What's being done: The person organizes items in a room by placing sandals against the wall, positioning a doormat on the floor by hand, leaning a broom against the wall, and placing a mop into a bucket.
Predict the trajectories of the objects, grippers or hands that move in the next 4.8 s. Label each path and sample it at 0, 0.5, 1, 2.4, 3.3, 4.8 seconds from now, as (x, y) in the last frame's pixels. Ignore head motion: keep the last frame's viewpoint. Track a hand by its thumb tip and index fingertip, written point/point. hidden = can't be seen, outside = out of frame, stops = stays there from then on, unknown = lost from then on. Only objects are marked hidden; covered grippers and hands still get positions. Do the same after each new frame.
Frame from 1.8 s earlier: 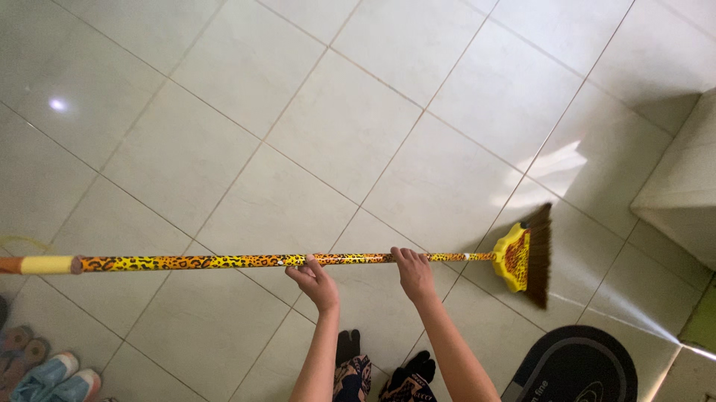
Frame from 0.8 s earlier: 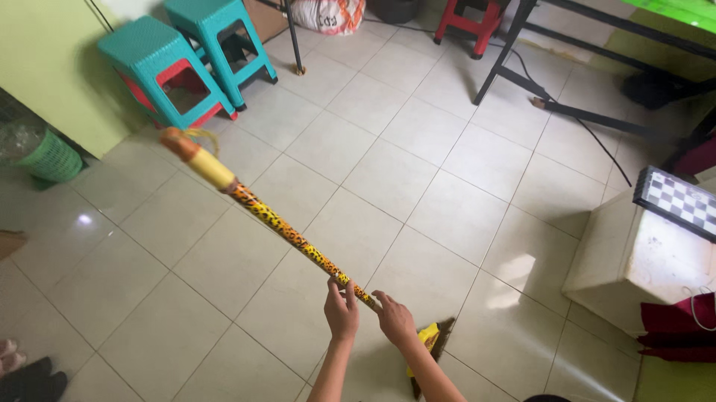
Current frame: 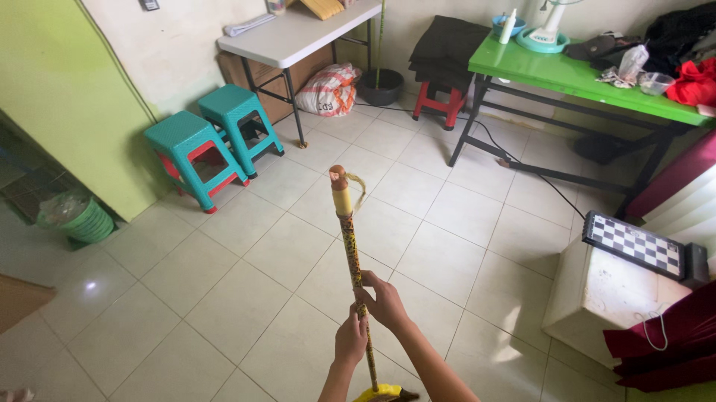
yellow leopard-print broom: (361, 307) (358, 314) (303, 332) (97, 340) (48, 278) (32, 186)
left hand: (365, 316)/(360, 304) (366, 323)/(358, 316) (320, 335)/(311, 326) (138, 339)/(128, 334) (88, 288)/(85, 284) (66, 202)/(63, 199)
right hand: (356, 291)/(358, 275) (352, 303)/(353, 290) (288, 323)/(290, 305) (77, 331)/(77, 318) (31, 269)/(34, 258) (24, 175)/(24, 164)

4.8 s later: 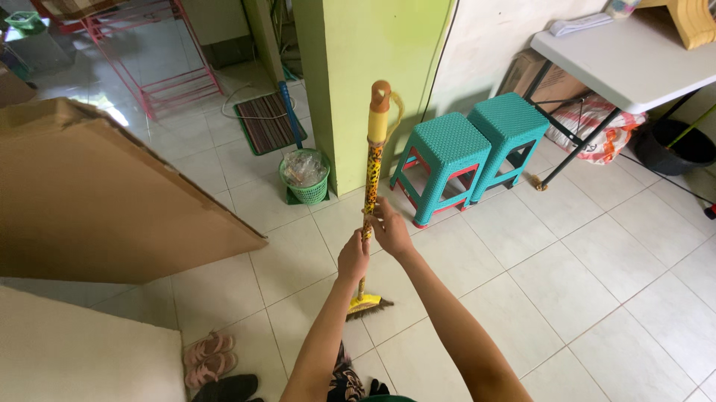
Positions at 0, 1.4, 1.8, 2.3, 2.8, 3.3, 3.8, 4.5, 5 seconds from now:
yellow leopard-print broom: (367, 229) (352, 165) (351, 150) (343, 142) (338, 136) (337, 135) (342, 129) stops
left hand: (368, 240)/(363, 231) (349, 155)/(344, 151) (350, 134)/(346, 131) (346, 125)/(341, 124) (344, 120)/(334, 114) (345, 118)/(331, 112) (345, 121)/(331, 114) (345, 145)/(334, 135) (361, 161)/(353, 147)
right hand: (370, 217)/(373, 201) (343, 124)/(347, 112) (346, 105)/(349, 93) (341, 96)/(343, 86) (337, 94)/(338, 82) (335, 97)/(338, 80) (343, 97)/(347, 79) (349, 119)/(355, 101) (371, 138)/(382, 120)

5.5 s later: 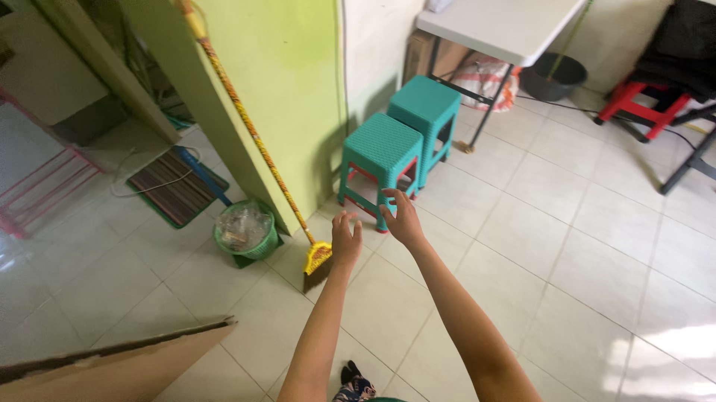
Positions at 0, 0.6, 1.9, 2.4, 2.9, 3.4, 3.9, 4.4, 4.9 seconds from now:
left hand: (358, 223)/(354, 215) (430, 268)/(428, 257) (522, 302)/(522, 289) (552, 313)/(553, 300) (594, 319)/(592, 305) (608, 308)/(604, 294) (608, 249)/(604, 238) (596, 214)/(593, 204) (614, 170)/(610, 161)
right hand: (381, 208)/(385, 191) (469, 261)/(473, 247) (566, 313)/(577, 302) (597, 324)/(607, 312) (652, 332)/(662, 320) (667, 319)/(677, 308) (665, 255)/(673, 245) (651, 214)/(659, 206) (663, 167)/(669, 160)

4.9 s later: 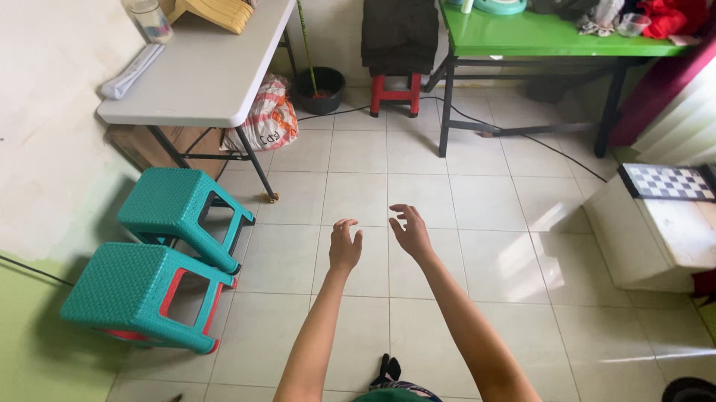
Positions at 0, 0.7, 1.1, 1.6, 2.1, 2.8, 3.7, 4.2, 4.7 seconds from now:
left hand: (361, 232)/(356, 223) (358, 167)/(354, 161) (343, 127)/(340, 120) (337, 95)/(334, 91) (339, 65)/(335, 60) (318, 35)/(315, 30) (314, 22)/(311, 19) (314, 26)/(310, 25) (315, 49)/(309, 48)
right hand: (390, 219)/(392, 208) (383, 150)/(383, 144) (365, 110)/(366, 105) (357, 77)/(357, 74) (353, 47)/(353, 44) (335, 22)/(335, 20) (331, 22)/(331, 21) (335, 42)/(335, 41) (340, 78)/(339, 78)

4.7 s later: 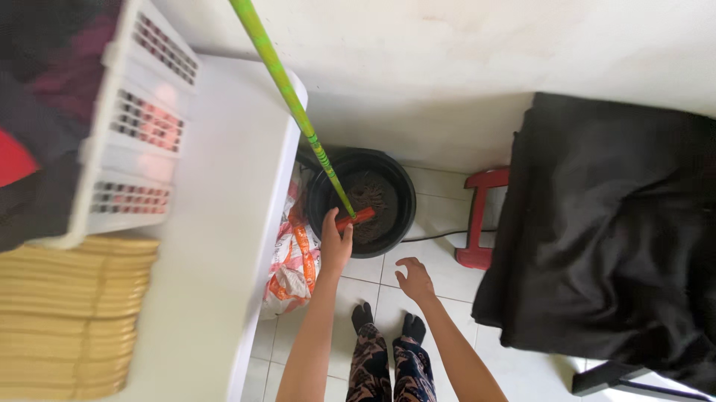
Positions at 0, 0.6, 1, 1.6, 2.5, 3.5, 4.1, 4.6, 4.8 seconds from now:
green-handled string mop: (312, 136) (305, 178) (303, 196) (310, 209) (303, 214) (290, 200) (258, 254) (241, 292) (248, 345)
black plastic bucket: (360, 203) (360, 203) (371, 233) (369, 235) (362, 251) (373, 277) (378, 302) (376, 335) (384, 356)
left hand: (349, 225)/(335, 208) (349, 221)/(330, 206) (348, 226)/(342, 217) (352, 234)/(347, 223) (343, 250)/(337, 238) (346, 295)/(333, 275) (327, 378)/(319, 351) outside outside
right hand: (397, 273)/(397, 264) (390, 295)/(405, 281) (389, 285)/(414, 273) (395, 278)/(402, 283) (390, 281)/(394, 291) (410, 304)/(420, 318) (421, 335)/(433, 346) (425, 372)/(436, 380) (435, 393)/(447, 401)

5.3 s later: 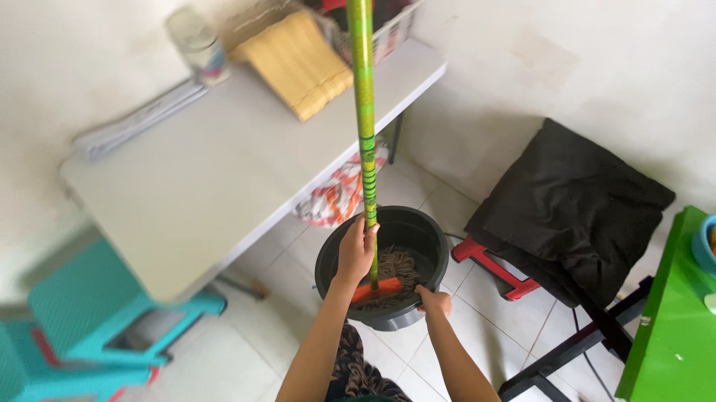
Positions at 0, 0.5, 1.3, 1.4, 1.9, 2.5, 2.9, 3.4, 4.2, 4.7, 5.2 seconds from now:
green-handled string mop: (367, 145) (315, 201) (103, 358) (57, 388) outside outside outside outside outside outside outside
black plastic bucket: (383, 267) (357, 305) (266, 388) outside outside outside outside outside outside outside outside
left hand: (376, 227)/(372, 217) (340, 284)/(332, 271) outside outside outside outside outside outside outside outside outside
right hand: (416, 288)/(421, 301) (397, 316)/(407, 327) (311, 376)/(326, 381) (295, 387)/(310, 390) outside outside outside outside outside outside outside

